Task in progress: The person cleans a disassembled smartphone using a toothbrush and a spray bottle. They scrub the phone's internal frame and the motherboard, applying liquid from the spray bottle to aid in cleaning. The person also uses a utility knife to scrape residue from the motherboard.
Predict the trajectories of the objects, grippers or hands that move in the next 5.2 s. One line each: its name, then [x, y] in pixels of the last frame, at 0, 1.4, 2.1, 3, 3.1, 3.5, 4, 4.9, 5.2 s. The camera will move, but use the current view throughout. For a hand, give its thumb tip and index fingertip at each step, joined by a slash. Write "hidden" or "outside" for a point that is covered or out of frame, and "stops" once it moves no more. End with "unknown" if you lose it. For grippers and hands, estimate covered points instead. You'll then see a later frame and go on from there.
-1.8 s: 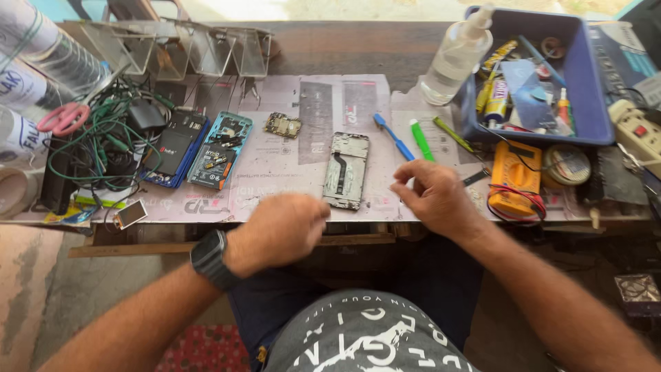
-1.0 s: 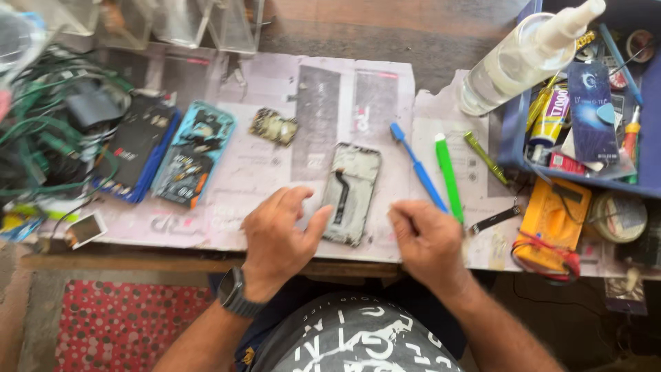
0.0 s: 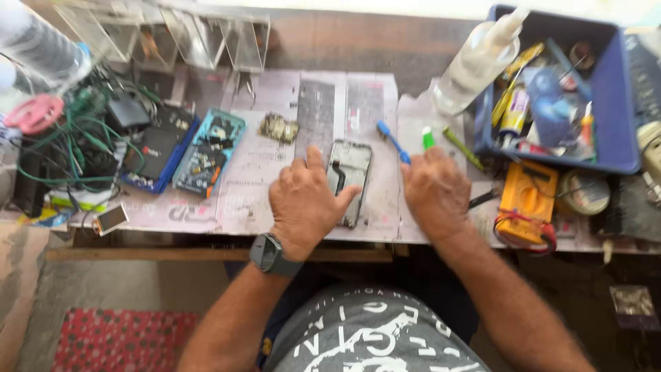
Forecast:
smartphone screen and frame assembly: [349, 180] [332, 181] [330, 181] [334, 180] [333, 183] [334, 180] [334, 182] [330, 170] [329, 165]
blue toothbrush: [399, 151] [397, 149] [394, 150] [376, 146] [380, 140] [371, 146] [377, 139] [336, 184] [335, 200]
left hand: [357, 190]/[309, 148] [324, 170]/[348, 148] [330, 177]/[350, 150] [308, 127]/[361, 156] [303, 126]/[360, 157] [300, 127]/[360, 159] [296, 123]/[360, 157] [277, 114]/[348, 142] [274, 113]/[344, 137]
right hand: [401, 168]/[415, 166] [408, 164]/[402, 137] [409, 163]/[400, 138] [398, 157]/[384, 134] [394, 151]/[385, 129] [391, 157]/[378, 136] [388, 152]/[381, 130] [355, 192]/[336, 172] [359, 205]/[337, 188]

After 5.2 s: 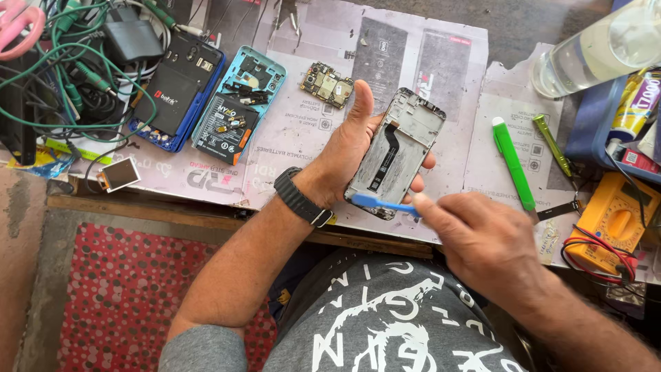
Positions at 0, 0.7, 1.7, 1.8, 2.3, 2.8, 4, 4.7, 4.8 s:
smartphone screen and frame assembly: [396, 154] [393, 156] [397, 162] [398, 161] [403, 169] [401, 166] [404, 178] [410, 185] [410, 185]
blue toothbrush: [407, 208] [417, 217] [470, 178] [469, 179] [478, 136] [512, 140] [513, 149] [524, 148] [516, 154]
left hand: [350, 88]/[428, 126] [358, 91]/[427, 130] [375, 103]/[429, 140] [379, 103]/[430, 142] [390, 111]/[438, 144] [386, 107]/[433, 139] [389, 184]/[443, 107] [411, 176]/[451, 117] [408, 178]/[450, 120]
right hand: [438, 220]/[418, 198] [448, 229]/[430, 208] [497, 194]/[488, 172] [495, 193]/[486, 171] [491, 159]/[497, 131] [515, 161]/[528, 134] [519, 173]/[529, 142] [531, 172]/[543, 140] [529, 178]/[539, 147]

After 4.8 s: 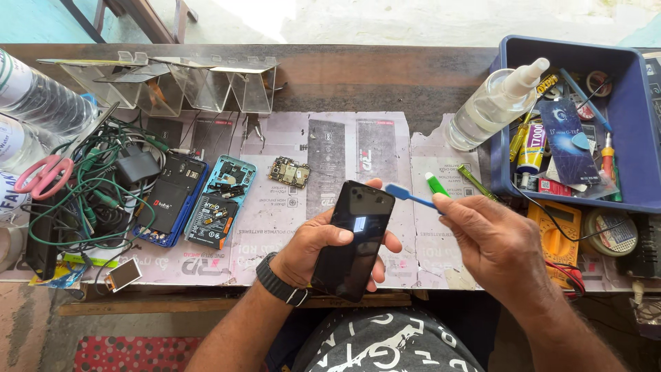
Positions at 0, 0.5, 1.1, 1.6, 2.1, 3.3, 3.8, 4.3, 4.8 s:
smartphone screen and frame assembly: [353, 241] [360, 242] [364, 243] [357, 239] [357, 239] [357, 239] [354, 235] [343, 224] [345, 222]
blue toothbrush: [426, 204] [401, 207] [399, 206] [425, 203] [402, 205] [400, 203] [409, 209] [402, 236] [370, 255]
left hand: [345, 235]/[378, 184] [359, 241]/[382, 189] [366, 246]/[388, 193] [355, 239]/[381, 188] [358, 238]/[378, 184] [359, 237]/[376, 183] [353, 232]/[372, 178] [334, 208]/[353, 171] [310, 194]/[355, 176]
right hand: [443, 220]/[437, 196] [420, 223]/[409, 202] [414, 219]/[402, 196] [444, 218]/[433, 197] [424, 220]/[411, 200] [416, 219]/[408, 198] [423, 222]/[415, 202] [425, 247]/[411, 231] [391, 264]/[371, 246]

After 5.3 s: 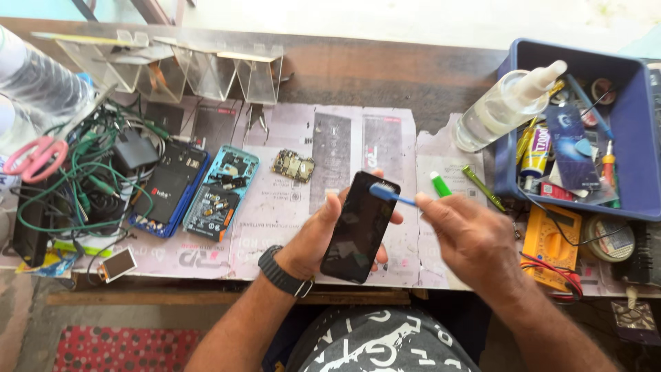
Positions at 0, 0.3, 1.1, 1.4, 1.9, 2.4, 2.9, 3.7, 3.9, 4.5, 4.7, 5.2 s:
smartphone screen and frame assembly: [360, 227] [361, 230] [363, 233] [353, 220] [351, 216] [348, 210] [370, 219] [372, 221] [371, 220] [371, 224] [372, 225] [365, 237]
blue toothbrush: [411, 203] [437, 194] [413, 195] [477, 164] [454, 169] [448, 168] [442, 161] [445, 171] stops
left hand: [326, 193]/[380, 171] [362, 227]/[381, 173] [367, 231]/[387, 182] [340, 193]/[379, 190] [338, 191]/[370, 184] [348, 191]/[357, 166] [360, 211]/[351, 170] [363, 212]/[363, 185] [360, 212]/[360, 177] [356, 209]/[351, 183] [351, 217]/[345, 191] [295, 203]/[290, 194]
right hand: [428, 218]/[418, 197] [447, 208]/[442, 186] [429, 209]/[419, 189] [481, 187]/[484, 159] [450, 186]/[457, 168] [446, 186]/[450, 165] [450, 179]/[449, 163] [398, 198]/[392, 181] [401, 195]/[392, 184] [396, 193]/[395, 183] [395, 195]/[396, 185] [295, 179]/[307, 154]

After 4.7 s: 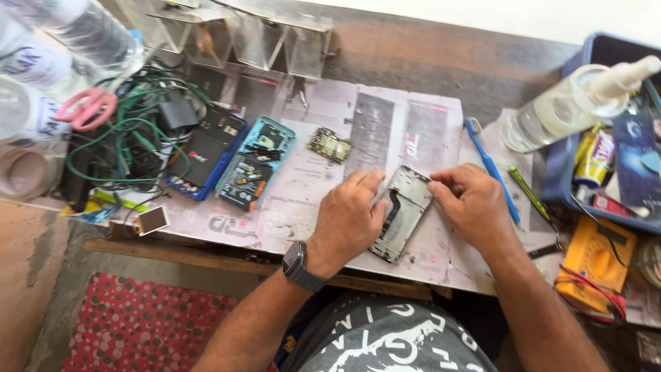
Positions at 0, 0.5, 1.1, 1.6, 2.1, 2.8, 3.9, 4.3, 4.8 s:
small phone motherboard: [329, 146] [325, 141] [352, 167] [388, 165] [382, 161] [387, 162] [383, 159] [381, 163] [385, 166]
clear spray bottle: [566, 107] [566, 107] [566, 107] [561, 112] [490, 278] [455, 232] [463, 239] [448, 238] [474, 218]
left hand: [383, 202]/[381, 175] [330, 182]/[326, 172] [319, 136]/[357, 134] [376, 136]/[408, 137] [354, 117]/[411, 138] [360, 116]/[417, 137] [392, 146]/[403, 133] [362, 126]/[398, 131] [366, 130]/[401, 135]
right hand: [430, 185]/[433, 175] [329, 157]/[344, 133] [355, 185]/[377, 165] [542, 101]/[644, 59] [558, 263]/[514, 162] [432, 233]/[457, 171] [436, 241]/[473, 176] [425, 239]/[442, 172] [439, 207]/[489, 151]

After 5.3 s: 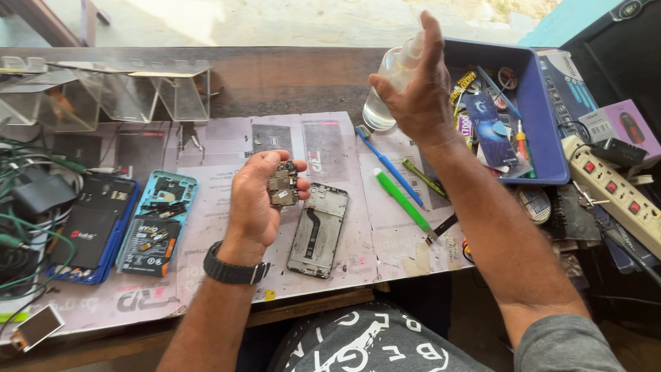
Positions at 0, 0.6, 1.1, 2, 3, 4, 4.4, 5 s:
blue toothbrush: [390, 166] [376, 141] [337, 197] [339, 195] [341, 189] [338, 181] [332, 179] [331, 178]
small phone motherboard: [283, 184] [291, 183] [291, 184] [295, 188] [300, 190] [299, 196] stops
left hand: [272, 155]/[284, 154] [259, 144]/[300, 152] [262, 147]/[303, 155] [284, 164]/[312, 158] [298, 191]/[319, 161] [296, 181]/[322, 166] [245, 148]/[321, 168] [239, 148]/[321, 167]
right hand: [369, 75]/[430, 8] [382, 151]/[392, 147] [354, 208]/[347, 202] [353, 204]/[347, 188] [356, 201]/[350, 181] [355, 196]/[348, 176] [352, 190]/[339, 173] [345, 189]/[337, 173]

